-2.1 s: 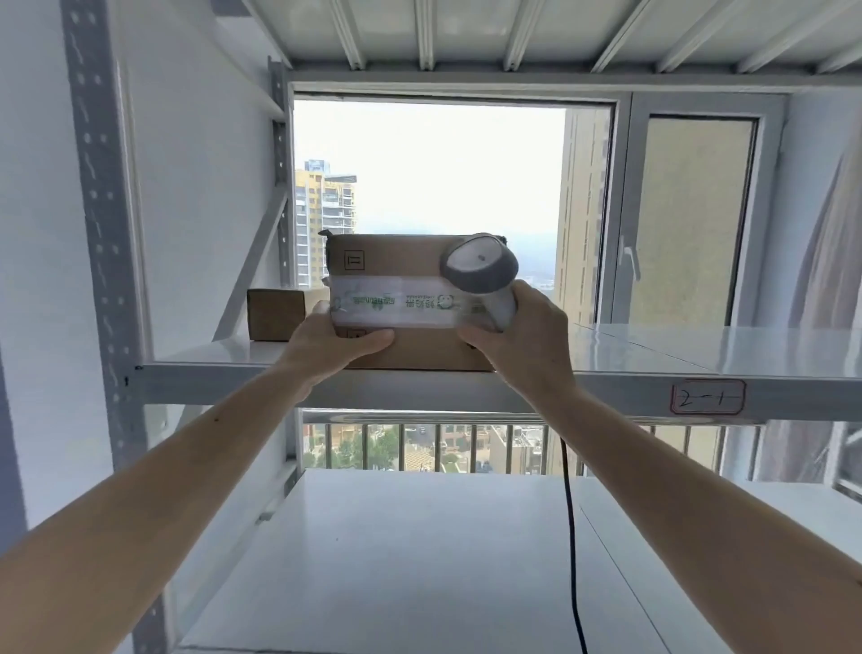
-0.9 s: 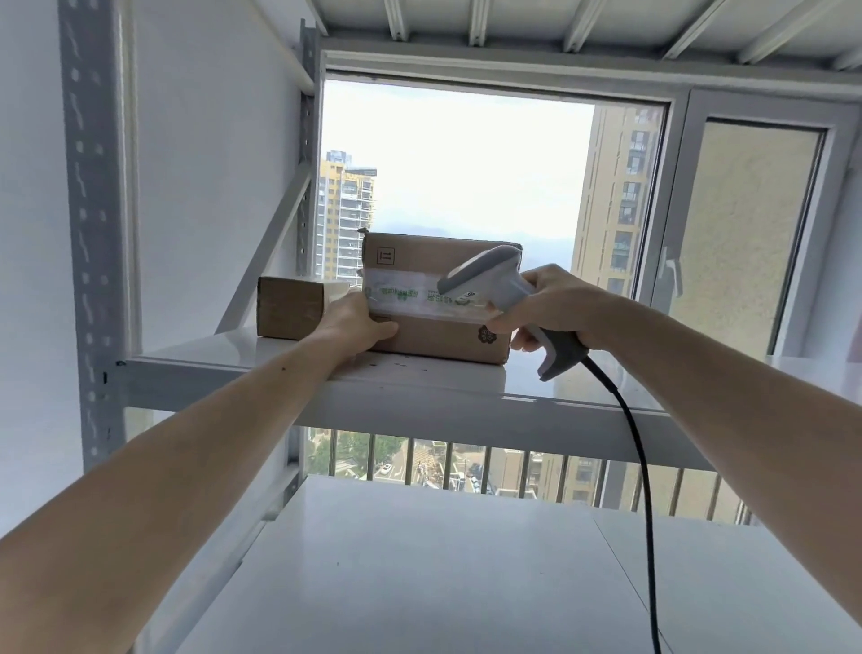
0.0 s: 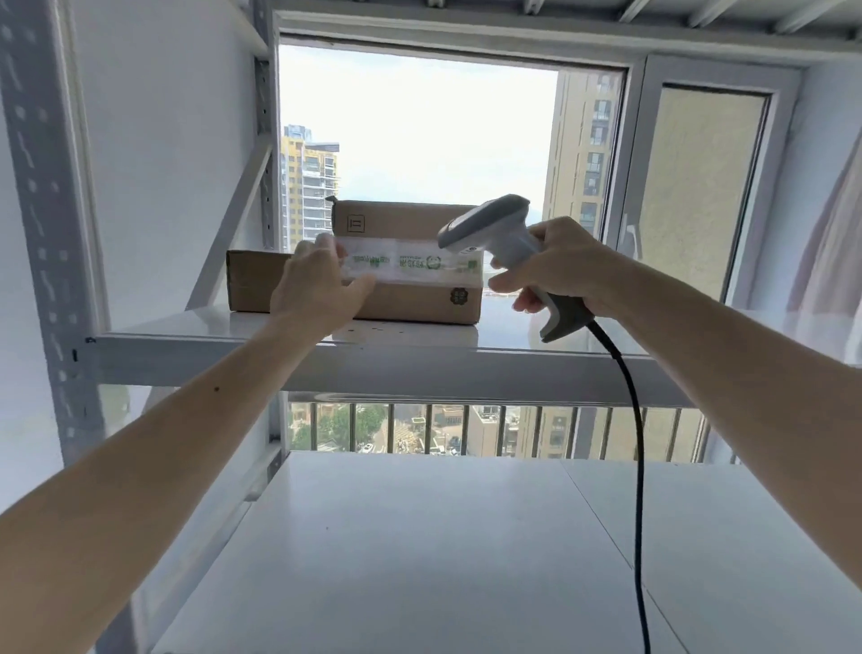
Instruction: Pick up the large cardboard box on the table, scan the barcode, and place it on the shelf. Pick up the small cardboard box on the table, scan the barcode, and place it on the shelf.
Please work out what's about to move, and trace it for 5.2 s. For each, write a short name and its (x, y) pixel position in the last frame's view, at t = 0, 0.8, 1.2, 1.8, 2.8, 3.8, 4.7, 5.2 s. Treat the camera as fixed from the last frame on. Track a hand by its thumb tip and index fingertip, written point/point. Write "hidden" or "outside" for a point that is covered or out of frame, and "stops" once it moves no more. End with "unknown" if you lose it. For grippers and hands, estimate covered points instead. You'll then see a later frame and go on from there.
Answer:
corded barcode scanner: (501, 236) outside hidden hidden hidden hidden hidden hidden
left hand: (371, 273)/(344, 257) outside unknown
right hand: (497, 290)/(501, 270) outside unknown

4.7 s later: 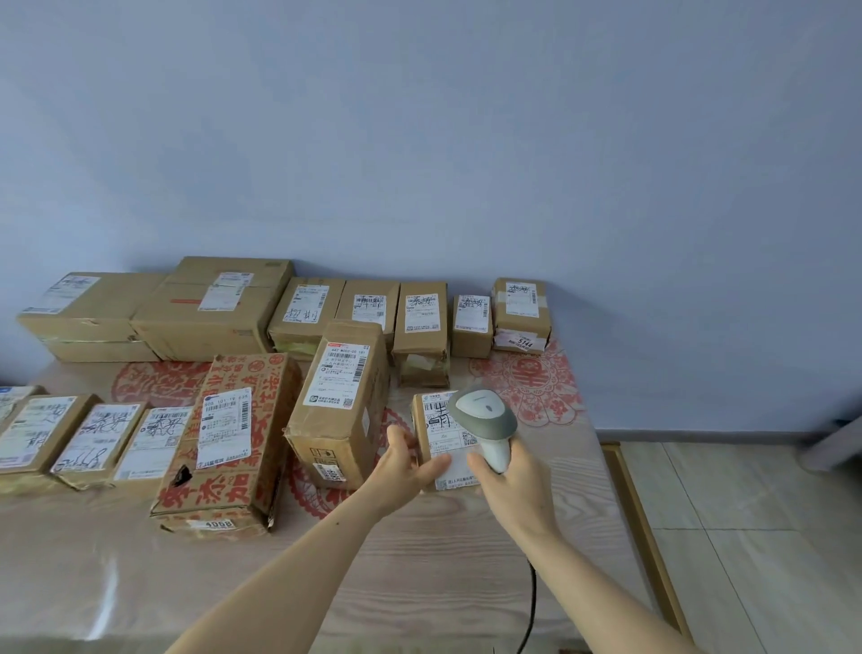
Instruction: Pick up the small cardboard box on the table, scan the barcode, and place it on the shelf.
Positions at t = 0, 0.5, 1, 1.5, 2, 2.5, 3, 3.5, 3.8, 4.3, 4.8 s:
corded barcode scanner: (486, 422) (470, 437) (462, 433) (463, 430) (471, 411) (481, 325) (221, 298) outside hidden hidden hidden
small flat cardboard box with white label: (444, 438) (438, 435) (432, 426) (432, 423) (431, 417) (407, 347) (117, 349) hidden hidden hidden hidden
left hand: (444, 456)/(414, 446) (444, 456)/(412, 445) (444, 453)/(411, 438) (445, 449)/(412, 435) (440, 440)/(407, 427) (401, 374)/(366, 365) (119, 388)/(60, 397) unknown
right hand: (472, 455)/(485, 457) (459, 469)/(469, 470) (447, 465)/(459, 461) (447, 463)/(459, 461) (453, 447)/(469, 446) (451, 354)/(470, 360) (185, 353)/(217, 341) outside unknown

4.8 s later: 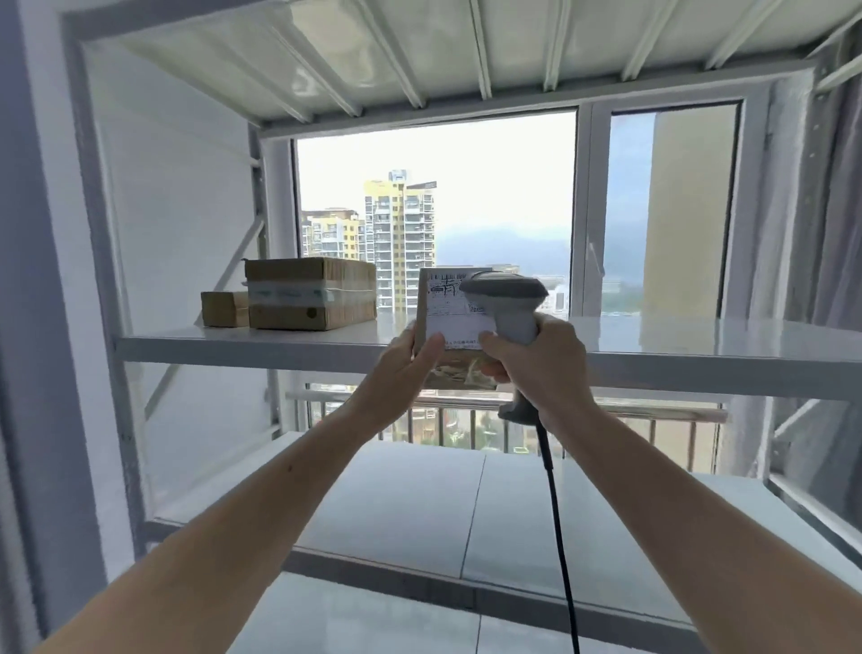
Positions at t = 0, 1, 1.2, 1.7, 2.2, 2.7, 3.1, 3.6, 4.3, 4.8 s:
corded barcode scanner: (510, 302) (381, 269) (379, 271) (372, 272) (381, 274) (385, 270) (443, 257) (811, 411) hidden hidden
small flat cardboard box with white label: (458, 325) (368, 309) (366, 309) (359, 308) (360, 308) (350, 308) (340, 310) hidden hidden hidden
left hand: (441, 333)/(452, 325) (373, 295)/(365, 297) (370, 307)/(368, 304) (369, 304)/(365, 303) (366, 306)/(354, 306) (350, 308)/(338, 298) (410, 289)/(416, 288) (715, 449)/(712, 467) unknown
right hand: (483, 339)/(495, 337) (382, 298)/(386, 293) (381, 301)/(383, 294) (377, 299)/(377, 291) (371, 296)/(380, 292) (376, 294)/(390, 291) (426, 281)/(455, 276) (760, 448)/(805, 468) unknown

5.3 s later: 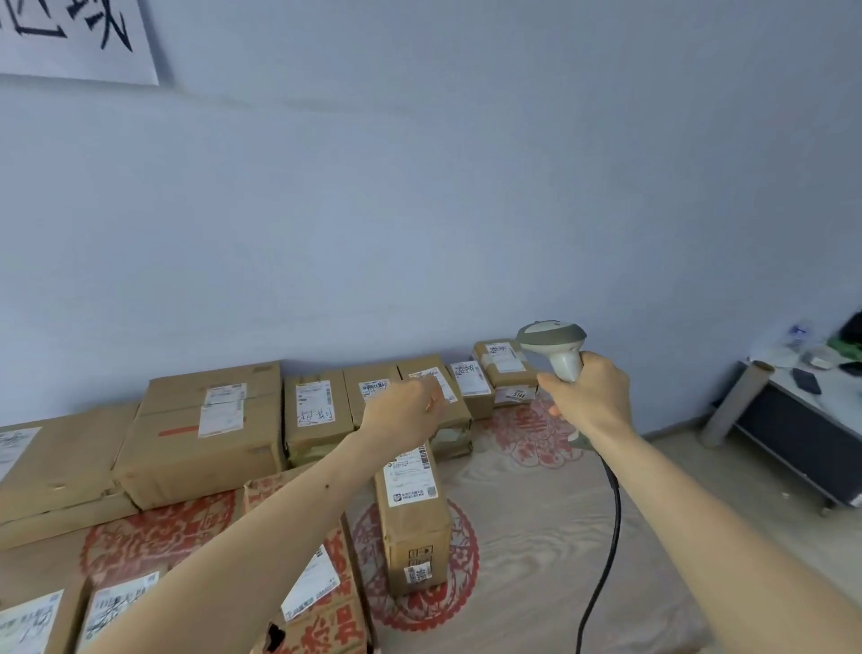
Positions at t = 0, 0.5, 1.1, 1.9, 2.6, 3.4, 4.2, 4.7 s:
corded barcode scanner: (556, 344) (552, 311) (538, 345) (542, 357) (584, 440) (588, 496) (583, 469) (587, 446)
small cardboard box with 5144 sticker: (505, 371) (505, 371) (509, 360) (518, 367) (549, 451) (549, 511) (548, 485) (551, 459)
left hand: (438, 394)/(434, 404) (482, 358)/(477, 364) (506, 373)/(488, 355) (515, 375)/(497, 357) (549, 470)/(522, 444) (543, 519)/(507, 512) (549, 487)/(521, 497) (557, 456)/(495, 437)
right hand: (550, 374)/(555, 381) (547, 331)/(554, 336) (532, 359)/(542, 360) (537, 366)/(545, 372) (579, 457)/(591, 464) (584, 514)/(599, 521) (580, 490)/(592, 490) (586, 464)/(599, 465)

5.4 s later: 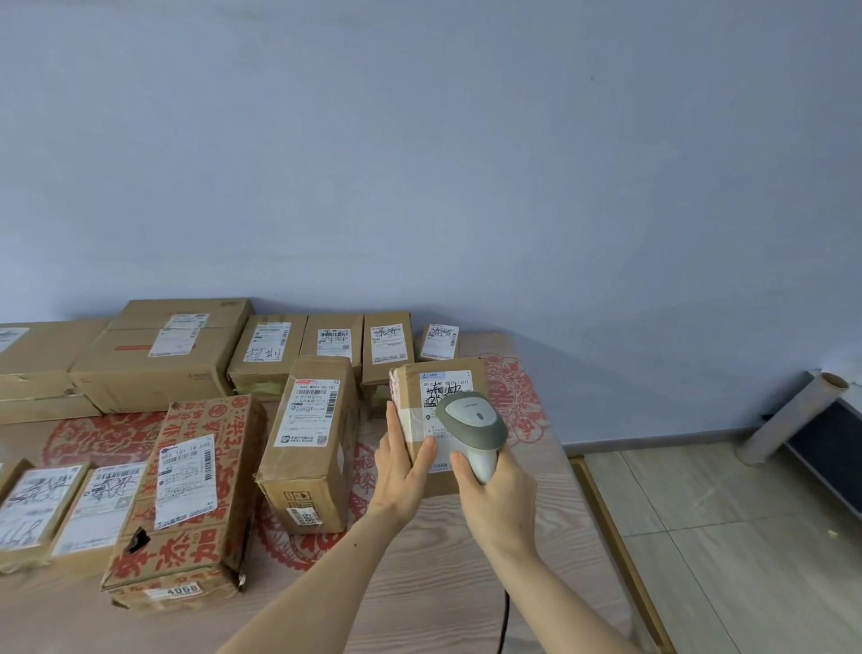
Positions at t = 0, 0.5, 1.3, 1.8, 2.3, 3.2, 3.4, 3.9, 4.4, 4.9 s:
corded barcode scanner: (473, 430) (470, 432) (449, 357) (301, 292) outside hidden hidden hidden hidden hidden
small cardboard box with 5144 sticker: (434, 421) (430, 423) (388, 374) (193, 329) outside hidden hidden hidden hidden hidden
left hand: (433, 434)/(390, 398) (431, 437)/(387, 402) (377, 385)/(326, 354) (173, 351)/(69, 329) outside unknown
right hand: (457, 452)/(469, 458) (453, 455)/(465, 462) (428, 378)/(443, 392) (277, 329)/(300, 331) outside unknown

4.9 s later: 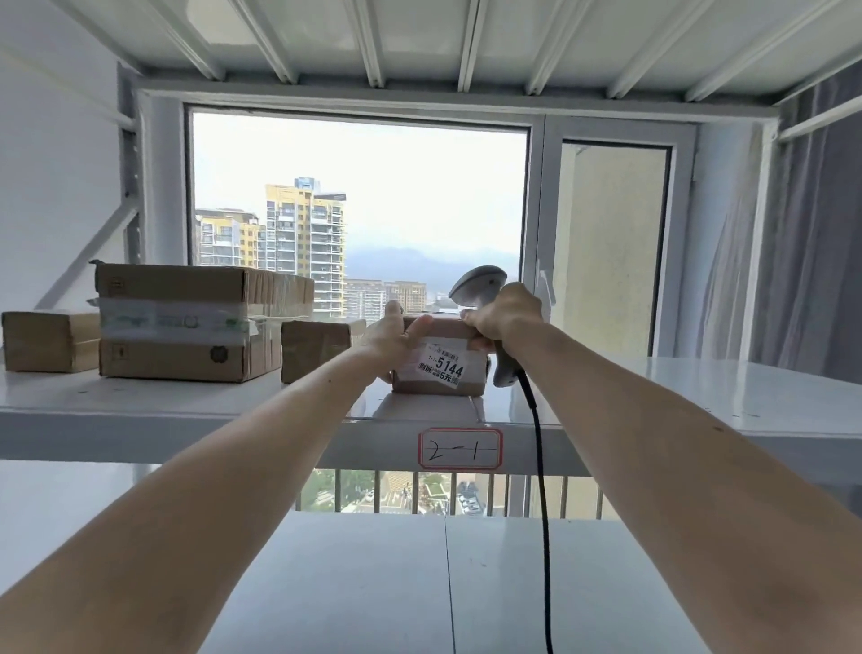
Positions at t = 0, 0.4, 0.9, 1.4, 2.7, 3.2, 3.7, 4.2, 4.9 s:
corded barcode scanner: (482, 291) (470, 295) (459, 295) (470, 292) hidden hidden hidden hidden hidden
small cardboard box with 5144 sticker: (440, 356) (430, 354) (420, 353) (419, 352) hidden hidden hidden hidden hidden
left hand: (431, 315)/(402, 319) (420, 321)/(399, 320) (412, 317)/(391, 320) (413, 317)/(388, 309) unknown
right hand: (459, 313)/(482, 319) (445, 317)/(462, 325) (438, 316)/(457, 324) (449, 314)/(469, 322) unknown

